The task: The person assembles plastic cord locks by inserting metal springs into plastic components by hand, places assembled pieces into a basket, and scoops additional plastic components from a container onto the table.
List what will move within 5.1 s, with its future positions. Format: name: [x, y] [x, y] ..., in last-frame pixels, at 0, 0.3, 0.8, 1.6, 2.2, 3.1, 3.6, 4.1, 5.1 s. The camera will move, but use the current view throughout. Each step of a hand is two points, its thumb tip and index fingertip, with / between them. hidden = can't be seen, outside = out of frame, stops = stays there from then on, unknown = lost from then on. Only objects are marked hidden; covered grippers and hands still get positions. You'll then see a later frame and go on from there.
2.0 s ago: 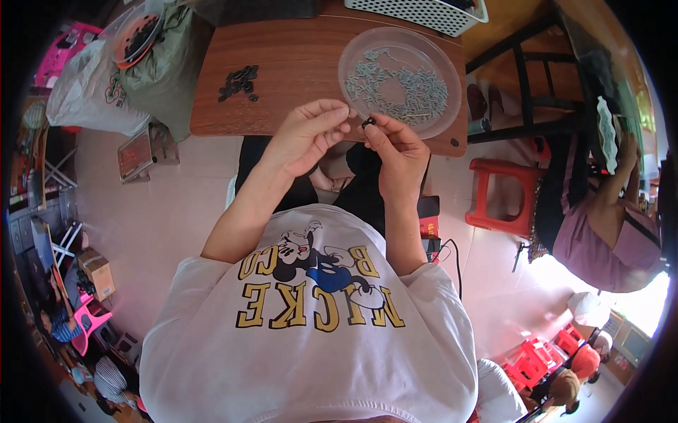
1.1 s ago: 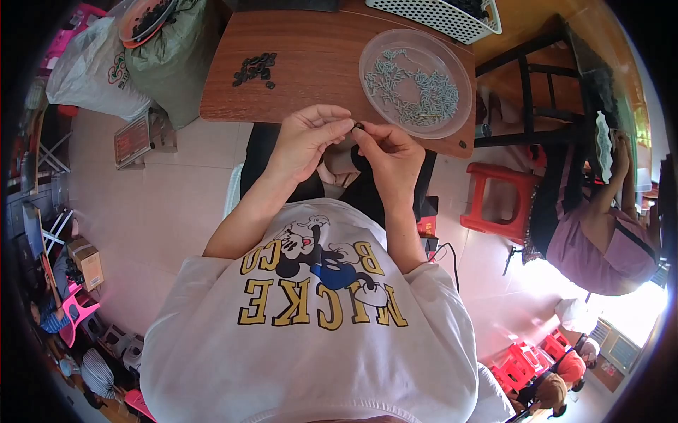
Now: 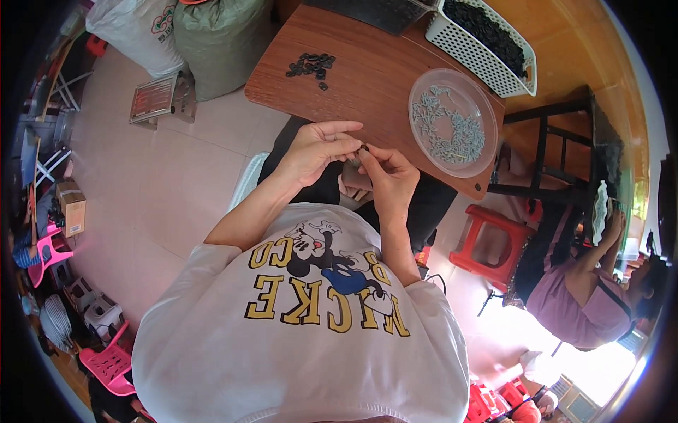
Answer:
black plastic cord lock plunger: [364, 147] [377, 142] [379, 132] [382, 114] [376, 119] [364, 124] stops
black oval cord lock shell: hidden hidden [327, 67] [343, 96] [356, 108] [364, 114] [362, 115] [362, 116] [362, 122]
small metal spring: [377, 140] [371, 139] [373, 130] [378, 111] [373, 116] [364, 119] [362, 123] [360, 124] hidden
left hand: [354, 142]/[359, 128] [328, 93]/[327, 81] [320, 73]/[320, 62] [352, 95]/[361, 88] [347, 101]/[358, 96] [353, 116]/[358, 107] [348, 115]/[353, 110] [350, 117]/[355, 111] [356, 135]/[359, 118]
right hand: [364, 151]/[366, 150] [375, 149]/[378, 143] [380, 137]/[382, 132] [384, 120]/[383, 113] [380, 125]/[380, 116] [371, 127]/[371, 124] [369, 131]/[369, 129] [367, 131]/[367, 129] [366, 134]/[370, 113]

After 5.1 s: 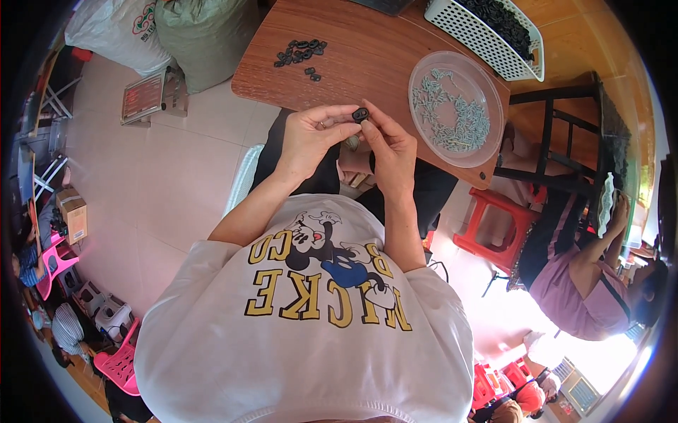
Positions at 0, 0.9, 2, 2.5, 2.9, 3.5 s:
left hand: [354, 128]/[357, 108] [352, 128]/[357, 113] [320, 138]/[330, 127] [333, 117]/[340, 107] [440, 97]/[441, 89] [448, 92]/[448, 89]
right hand: [364, 126]/[368, 103] [366, 132]/[370, 112] [326, 76]/[331, 70] [338, 118]/[342, 115] [390, 180]/[394, 175] [395, 170]/[399, 166]

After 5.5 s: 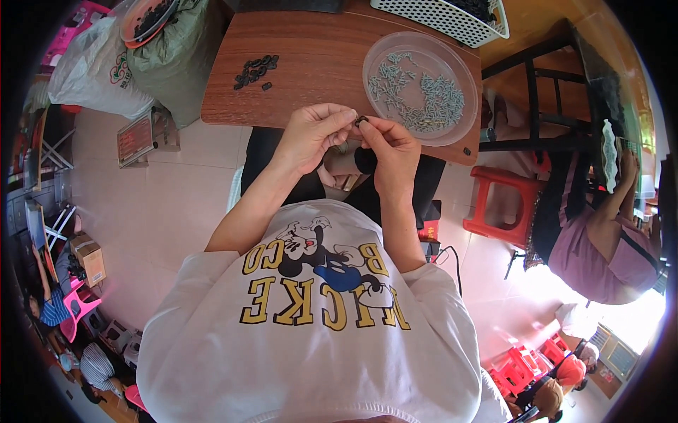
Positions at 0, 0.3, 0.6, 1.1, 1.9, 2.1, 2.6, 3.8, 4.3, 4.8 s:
black plastic cord lock plunger: [360, 119] [360, 122] [358, 123] [353, 130] [348, 131] [351, 128] [337, 100] [330, 109] stops
small metal spring: [354, 123] [355, 127] hidden hidden [340, 129] [344, 126] [333, 96] [326, 104] hidden hidden
black oval cord lock shell: hidden hidden hidden hidden hidden hidden [295, 76] [323, 98] [327, 107] [327, 106]
left hand: [348, 113]/[354, 114] [351, 118]/[355, 119] [347, 122]/[353, 123] [343, 134]/[346, 117] [264, 57]/[265, 44] [268, 59]/[271, 45] [283, 74]/[293, 67] [316, 107]/[319, 94] [321, 126]/[325, 104] [320, 125]/[325, 99]
right hand: [365, 125]/[365, 119] [363, 129]/[364, 124] [358, 128]/[359, 123] [353, 134]/[354, 133] [349, 135]/[349, 128] [353, 133]/[353, 127] [341, 105]/[339, 96] [335, 111]/[335, 108] [332, 119]/[331, 96] [331, 119]/[332, 99]

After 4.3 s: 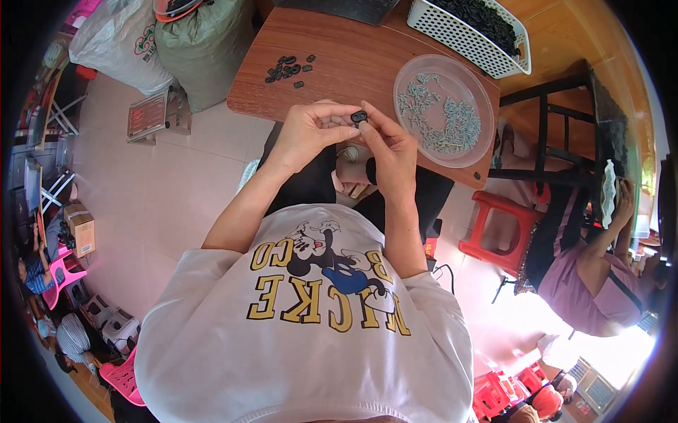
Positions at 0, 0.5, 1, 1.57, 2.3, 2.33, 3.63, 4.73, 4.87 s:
black plastic cord lock plunger: [299, 85] [299, 85] [299, 85] [299, 85] [299, 85] [299, 85] [358, 167] [389, 159] [405, 140]
small metal spring: hidden hidden hidden hidden hidden hidden hidden [414, 109] [403, 120]
left hand: [351, 132]/[357, 112] [351, 132]/[360, 108] [352, 125]/[357, 104] [348, 121]/[352, 98] [303, 139]/[324, 135] [301, 139]/[321, 136] [442, 83]/[445, 81] [403, 96]/[409, 96] [389, 111]/[394, 109]
right hand: [362, 127]/[364, 106] [362, 128]/[365, 108] [360, 125]/[367, 105] [360, 123]/[366, 105] [311, 79]/[314, 73] [307, 81]/[311, 74] [363, 166]/[359, 162] [388, 166]/[385, 155] [407, 145]/[406, 135]

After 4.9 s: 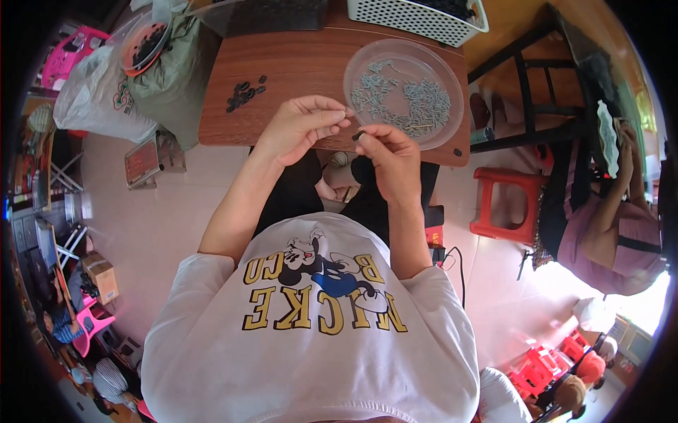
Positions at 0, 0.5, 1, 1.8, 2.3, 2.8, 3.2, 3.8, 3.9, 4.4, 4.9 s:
black plastic cord lock plunger: [358, 135] [328, 134] [327, 137] [326, 139] [317, 136] [314, 128] [305, 121] [304, 124] [304, 126] [303, 134] [300, 136]
small metal spring: [352, 115] [324, 131] hidden hidden [314, 133] [310, 125] [302, 118] hidden hidden hidden hidden
black oval cord lock shell: hidden hidden hidden hidden [250, 94] [262, 93] [295, 114] [305, 118] [305, 121] [304, 130] [301, 133]
left hand: [334, 111]/[340, 107] [311, 130]/[317, 117] [317, 135]/[322, 122] [317, 137]/[320, 122] [253, 99]/[249, 84] [257, 100]/[256, 90] [283, 118]/[290, 108] [297, 128]/[300, 114] [300, 133]/[302, 116] [299, 145]/[300, 122] [296, 144]/[298, 126]
right hand: [361, 140]/[358, 130] [336, 136]/[334, 123] [335, 143]/[334, 132] [330, 146]/[331, 137] [324, 139]/[322, 133] [319, 130]/[317, 125] [312, 122]/[310, 116] [311, 127]/[311, 117] [310, 128]/[309, 114] [308, 138]/[306, 120] [306, 141]/[303, 124]

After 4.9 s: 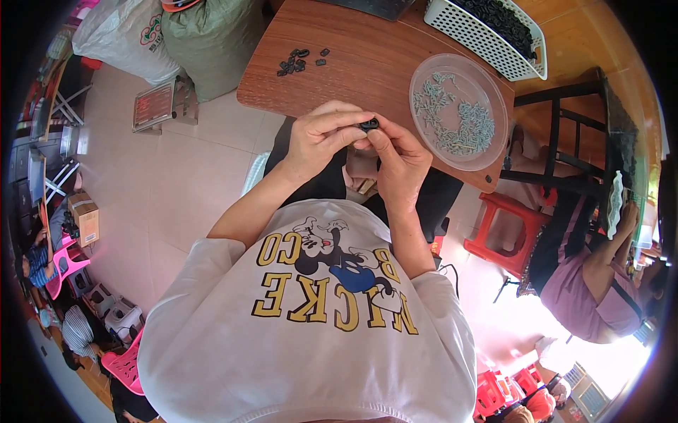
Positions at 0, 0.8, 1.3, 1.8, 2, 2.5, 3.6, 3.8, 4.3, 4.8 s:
black plastic cord lock plunger: [321, 62] [321, 62] [322, 68] [376, 154] [387, 161] [383, 160] hidden hidden [382, 164] [395, 132]
small metal spring: hidden hidden hidden hidden hidden hidden hidden hidden [464, 106] [385, 117]
left hand: [360, 134]/[368, 116] [340, 151]/[347, 145] [318, 142]/[323, 135] [400, 102]/[405, 95] [448, 103]/[449, 95] [454, 111]/[454, 107] [455, 120]/[458, 117] [455, 117]/[456, 114] [456, 105]/[458, 102] [374, 114]/[380, 110]
right hand: [371, 133]/[372, 115] [492, 17]/[502, 11] [326, 74]/[328, 68] [381, 155]/[375, 157] [390, 163]/[385, 162] [390, 157]/[385, 157] [387, 155]/[382, 155] [387, 155]/[382, 154] [387, 164]/[381, 162] [400, 136]/[396, 127]

